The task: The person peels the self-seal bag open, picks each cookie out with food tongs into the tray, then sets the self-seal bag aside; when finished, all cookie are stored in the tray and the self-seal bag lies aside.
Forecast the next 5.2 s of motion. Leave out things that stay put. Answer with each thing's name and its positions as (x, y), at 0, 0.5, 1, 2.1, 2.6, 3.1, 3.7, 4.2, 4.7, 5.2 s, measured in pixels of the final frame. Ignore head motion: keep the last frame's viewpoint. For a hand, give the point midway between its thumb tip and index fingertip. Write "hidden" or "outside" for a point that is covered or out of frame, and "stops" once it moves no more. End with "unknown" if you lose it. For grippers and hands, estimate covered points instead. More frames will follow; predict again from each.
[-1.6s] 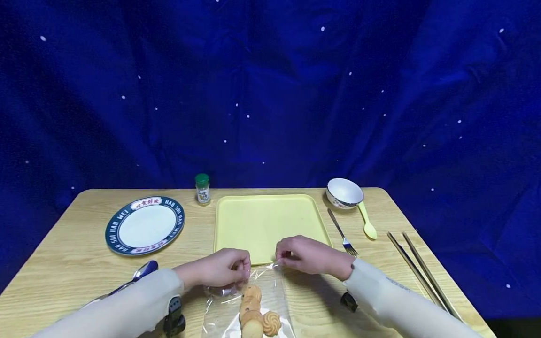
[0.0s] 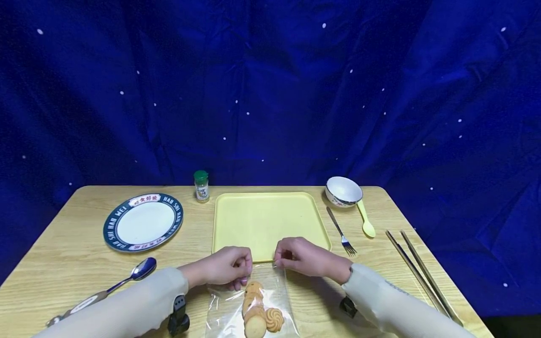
right hand: (277, 259) (279, 256) (279, 258) (280, 257) (274, 259) (274, 264) (275, 266) (288, 259) (284, 264) (284, 270)

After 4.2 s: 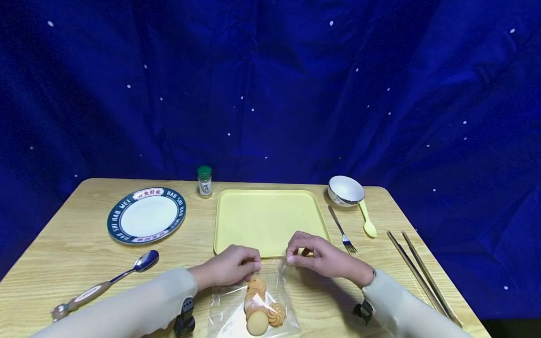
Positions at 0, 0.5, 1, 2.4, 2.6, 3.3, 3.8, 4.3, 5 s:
clear self-seal bag: (254, 301) (254, 299) (255, 299) (258, 297) stops
swirl butter cookie: (276, 315) (276, 309) (277, 309) (280, 308) stops
pale round cookie: (258, 322) (258, 319) (258, 318) (261, 315) (264, 316) (263, 314) (265, 310) stops
left hand: (260, 264) (261, 257) (251, 259) stops
right hand: (289, 256) (285, 261) (284, 267) (304, 288) (305, 287) (305, 298) (300, 299) (312, 309) (309, 314)

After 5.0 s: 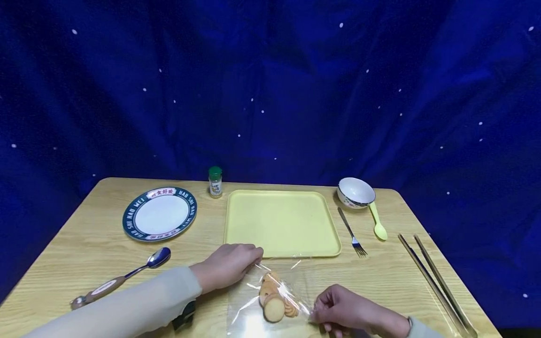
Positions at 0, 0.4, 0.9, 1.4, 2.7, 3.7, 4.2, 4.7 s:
metal food tongs: (436, 281) (436, 281) (436, 281) (436, 281) (436, 281) (435, 280) (436, 276) (408, 244)
pale round cookie: (274, 310) (266, 318) (266, 318) (266, 317) (270, 308) stops
left hand: (257, 259) (258, 260) (259, 255) (251, 282) (249, 267) stops
right hand: (317, 315) (323, 306) (305, 285) (302, 281) (306, 270) (432, 275) (435, 276) (412, 249)

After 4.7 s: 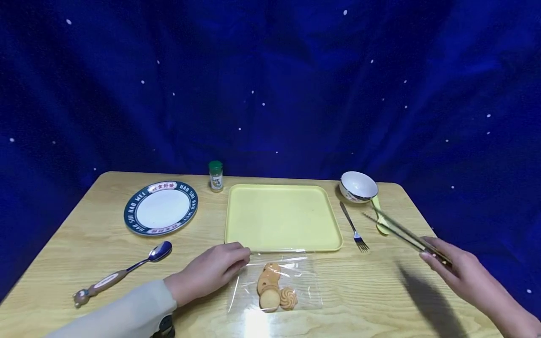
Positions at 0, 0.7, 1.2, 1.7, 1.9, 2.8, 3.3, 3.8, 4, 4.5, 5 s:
metal food tongs: (411, 240) (343, 274) (318, 272) (311, 270) (312, 269) (364, 238) (296, 207) (282, 206) (286, 204) (330, 218) (363, 277)
round chocolate chip cookie: (272, 269) (272, 269) (272, 269) (268, 270) (270, 269) (318, 224) (266, 199) (253, 198) stops
right hand: (415, 245) (354, 271) (332, 266) (323, 265) (326, 265) (372, 243) (309, 215) (294, 212) (296, 209) (340, 226) (375, 277)

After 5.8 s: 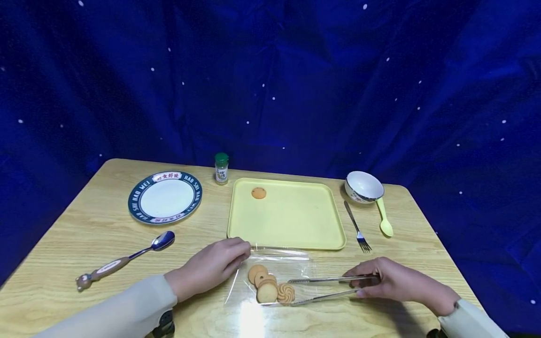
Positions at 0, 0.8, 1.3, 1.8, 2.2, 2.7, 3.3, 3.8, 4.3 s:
metal food tongs: (328, 287) (338, 280) (373, 258) (328, 211) (318, 205) (325, 202) (371, 258) (339, 279) (318, 281)
swirl butter cookie: (286, 294) (291, 283) (323, 248) (293, 199) (286, 194) stops
right hand: (348, 281) (353, 278) (383, 260) (339, 219) (326, 213) (335, 211) (382, 262) (353, 274) (334, 273)

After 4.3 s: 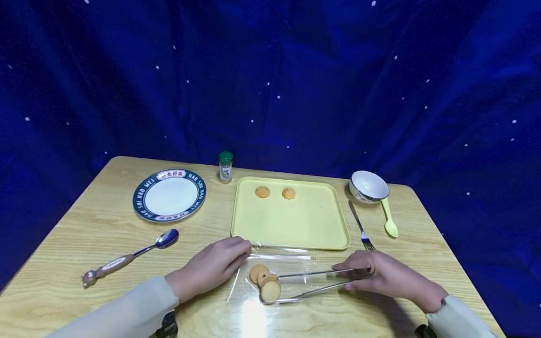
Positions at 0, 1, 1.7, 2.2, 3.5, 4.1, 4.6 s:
metal food tongs: (322, 281) (318, 281) (359, 277) (350, 285) (347, 280) (374, 262) (352, 213)
pale round cookie: (270, 292) (270, 290) (303, 282) (302, 281) (300, 273) (328, 245) (320, 197)
right hand: (338, 273) (332, 275) (367, 276) (363, 284) (360, 282) (385, 268) (359, 223)

